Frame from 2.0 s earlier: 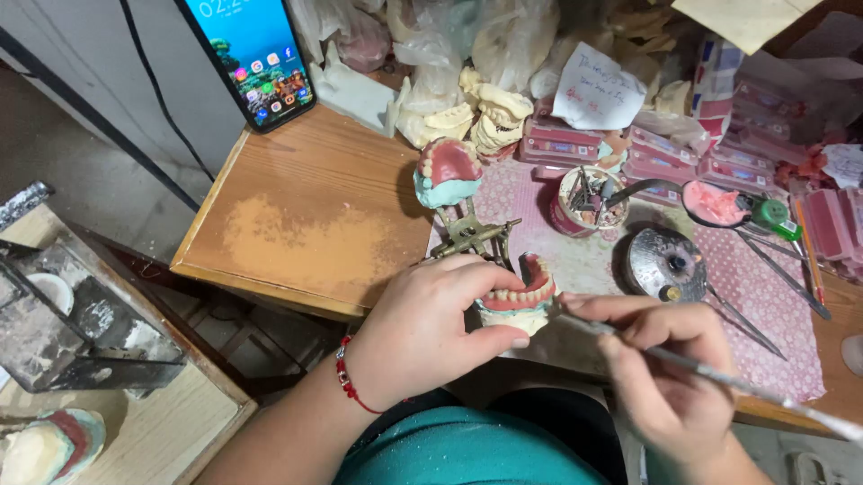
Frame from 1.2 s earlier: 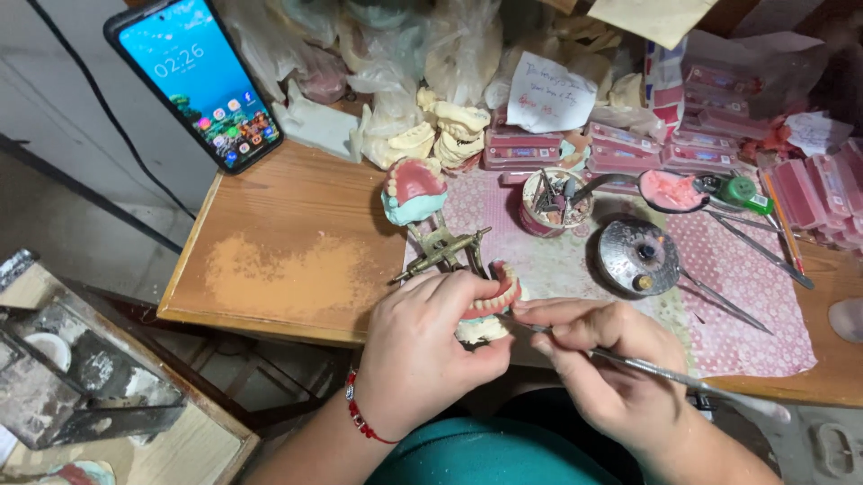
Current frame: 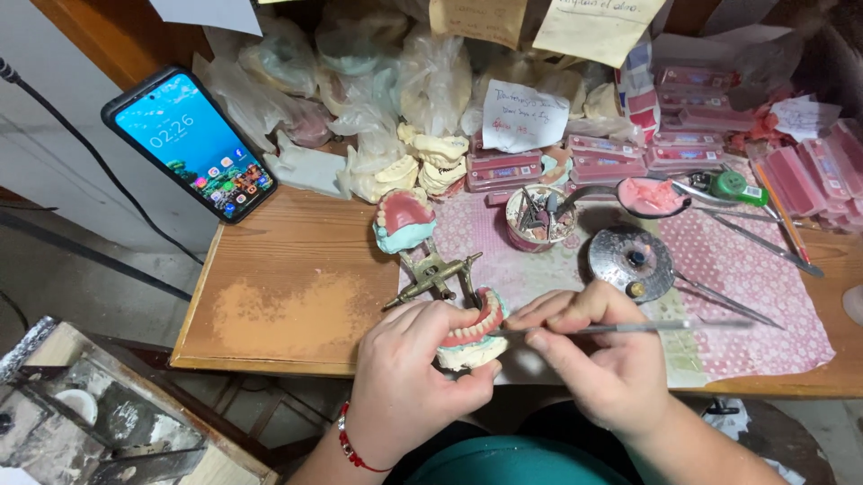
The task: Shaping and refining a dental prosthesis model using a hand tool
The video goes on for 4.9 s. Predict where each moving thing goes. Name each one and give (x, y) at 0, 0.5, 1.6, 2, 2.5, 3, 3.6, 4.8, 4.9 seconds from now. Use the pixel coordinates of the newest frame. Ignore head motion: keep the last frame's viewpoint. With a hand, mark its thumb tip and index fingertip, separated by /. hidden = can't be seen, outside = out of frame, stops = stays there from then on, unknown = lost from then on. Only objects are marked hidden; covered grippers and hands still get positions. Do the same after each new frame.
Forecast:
metal wax carving tool: (623, 327) (613, 312) (606, 308) (603, 309) (604, 307) (621, 309) (594, 426) (617, 404) (617, 403)
left hand: (486, 360)/(476, 324) (478, 362)/(473, 324) (473, 362)/(470, 325) (472, 363)/(468, 327) (467, 364)/(466, 325) (466, 368)/(459, 329) (483, 348)/(483, 313) (494, 349)/(482, 317) (500, 344)/(482, 318)
right hand: (535, 337)/(566, 335) (535, 328)/(564, 325) (537, 325)/(564, 319) (536, 324)/(565, 319) (537, 321)/(567, 316) (552, 315)/(566, 305) (512, 391)/(541, 389) (531, 371)/(554, 379) (532, 369)/(554, 377)

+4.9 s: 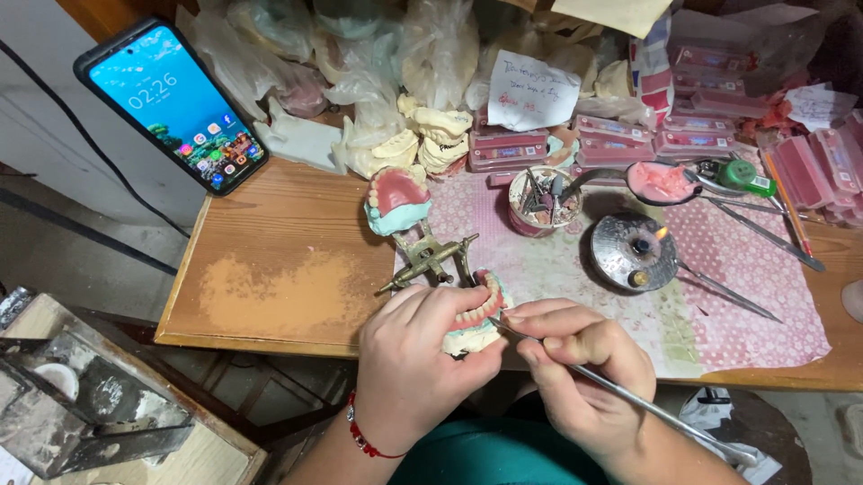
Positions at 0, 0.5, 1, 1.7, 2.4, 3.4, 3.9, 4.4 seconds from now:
metal wax carving tool: (620, 391) (602, 338) (607, 294) (609, 260) (591, 241) (584, 236) (617, 236) (618, 323)
brass articulator with plaster casts and upper denture: (427, 259) (425, 268) (407, 257) (414, 254) (418, 253) (417, 254) (433, 269) (421, 257)
U-shaped pink lower denture: (480, 309) (476, 323) (460, 305) (456, 306) (452, 308) (454, 309) (476, 332) (453, 315)
left hand: (500, 328)/(484, 301) (495, 345)/(478, 315) (487, 326)/(462, 295) (487, 329)/(461, 291) (482, 337)/(461, 292) (481, 337)/(460, 294) (499, 363)/(478, 323) (478, 337)/(459, 300)
right hand: (533, 354)/(555, 363) (530, 315)/(556, 329) (546, 290)/(564, 288) (536, 299)/(557, 276) (509, 295)/(524, 280) (509, 291)/(527, 273) (538, 262)/(557, 251) (525, 329)/(557, 320)

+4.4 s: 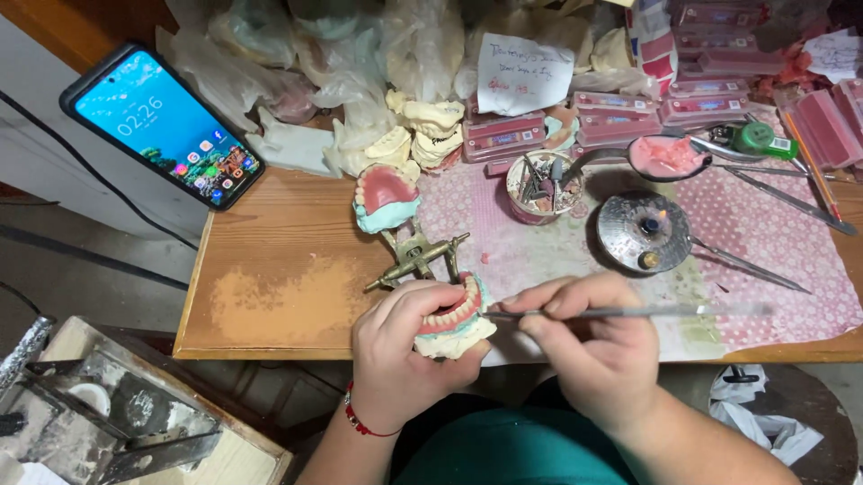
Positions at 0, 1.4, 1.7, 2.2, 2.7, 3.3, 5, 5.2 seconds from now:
metal wax carving tool: (627, 311) (620, 307) (620, 307) (599, 266) (569, 263) (491, 339) outside outside
brass articulator with plaster casts and upper denture: (418, 257) (422, 262) (423, 262) (391, 261) (372, 264) (368, 264) hidden (380, 240)
U-shaped pink lower denture: (456, 314) (458, 315) (455, 314) (439, 300) (425, 293) (422, 295) hidden (400, 275)
left hand: (483, 334)/(460, 298) (483, 339)/(462, 299) (482, 342)/(460, 298) (474, 316)/(437, 286) (458, 314)/(415, 279) (373, 324)/(382, 279) unknown
right hand: (530, 323)/(562, 313) (521, 313)/(543, 311) (523, 297)/(540, 298) (527, 269)/(544, 270) (547, 264)/(533, 267) (488, 316)/(457, 294) outside outside

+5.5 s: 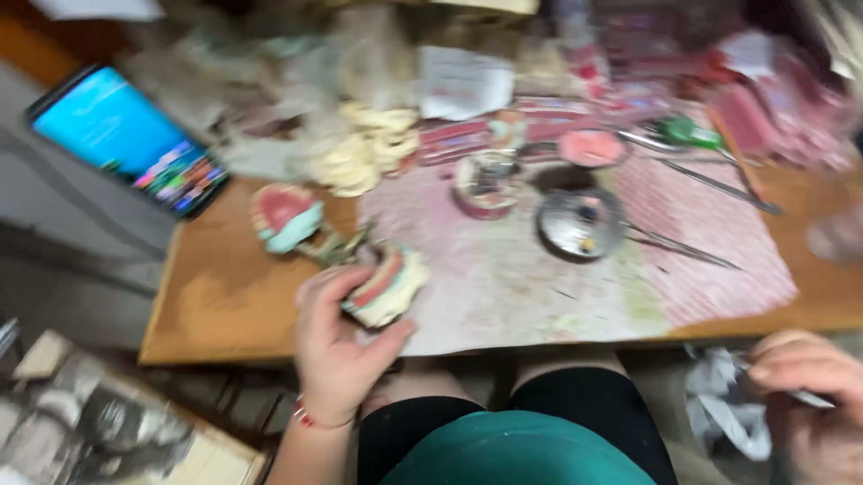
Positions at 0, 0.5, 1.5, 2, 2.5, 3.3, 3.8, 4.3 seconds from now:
metal wax carving tool: (789, 388) (472, 304) (435, 340) (420, 338) (415, 335) (411, 316) (434, 304) (458, 284)
brass articulator with plaster casts and upper denture: (334, 251) (315, 261) stops
left hand: (411, 323)/(367, 274) (400, 316)/(367, 279) (386, 317)/(366, 280) (382, 318)/(363, 282) (383, 310)/(362, 281) (387, 315)/(364, 283) (389, 321)/(366, 286) (395, 323)/(362, 286)
right hand: (824, 396)/(755, 372) (430, 315)/(433, 302) (390, 338)/(397, 330) (375, 342)/(381, 333) (365, 341)/(376, 334) (367, 330)/(379, 328) (381, 321)/(402, 321) (411, 305)/(435, 304)

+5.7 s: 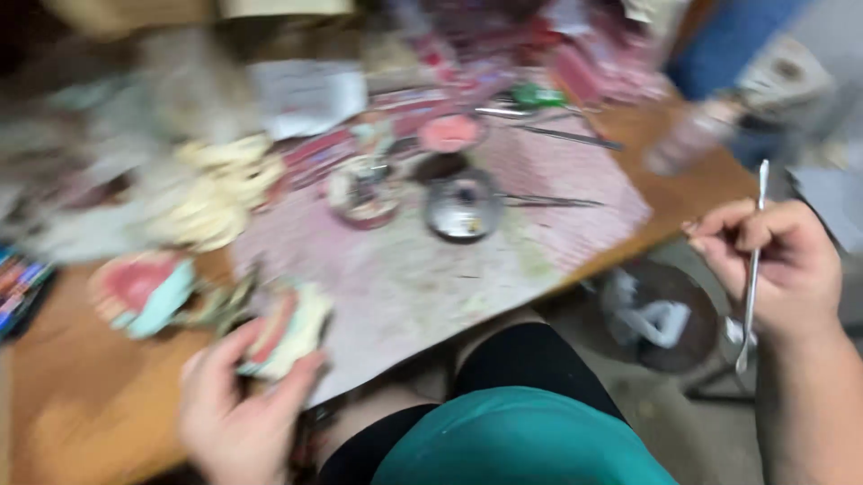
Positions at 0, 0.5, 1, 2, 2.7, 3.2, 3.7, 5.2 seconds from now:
metal wax carving tool: (752, 267) (722, 298) (787, 262) (371, 369) (387, 382) (422, 341) (425, 376) (412, 372)
brass articulator with plaster casts and upper denture: (227, 310) (228, 302) (230, 295) (196, 323) (194, 323) (208, 314) (213, 314) (218, 304)
U-shaped pink lower denture: (274, 323) (260, 323) (248, 322) (302, 309) (301, 309) (296, 330) (297, 329) (204, 287)
right hand: (700, 251)/(747, 250) (707, 286)/(725, 280) (796, 245)/(803, 230) (323, 377)/(334, 369) (353, 373)/(358, 367) (362, 352)/(382, 339) (356, 364)/(371, 359) (370, 366)/(379, 356)

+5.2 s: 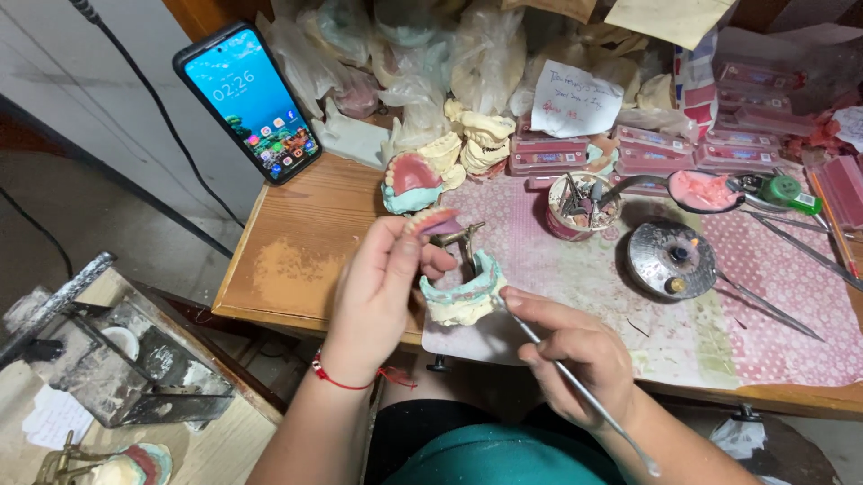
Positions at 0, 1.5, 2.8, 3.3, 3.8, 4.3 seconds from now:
metal wax carving tool: (573, 383) (592, 274) (569, 382) (540, 387) (530, 388) (537, 388)
U-shaped pink lower denture: (430, 220) (315, 241) stops
left hand: (413, 237)/(434, 235) (433, 212)/(415, 178) (439, 214)/(427, 173) (438, 221)/(439, 177) (436, 222)/(443, 180) (433, 226)/(447, 196)
right hand: (534, 355)/(548, 352) (561, 326)/(636, 253) (506, 345)/(539, 361) (490, 344)/(517, 358) (487, 340)/(511, 356) (496, 335)/(517, 355)

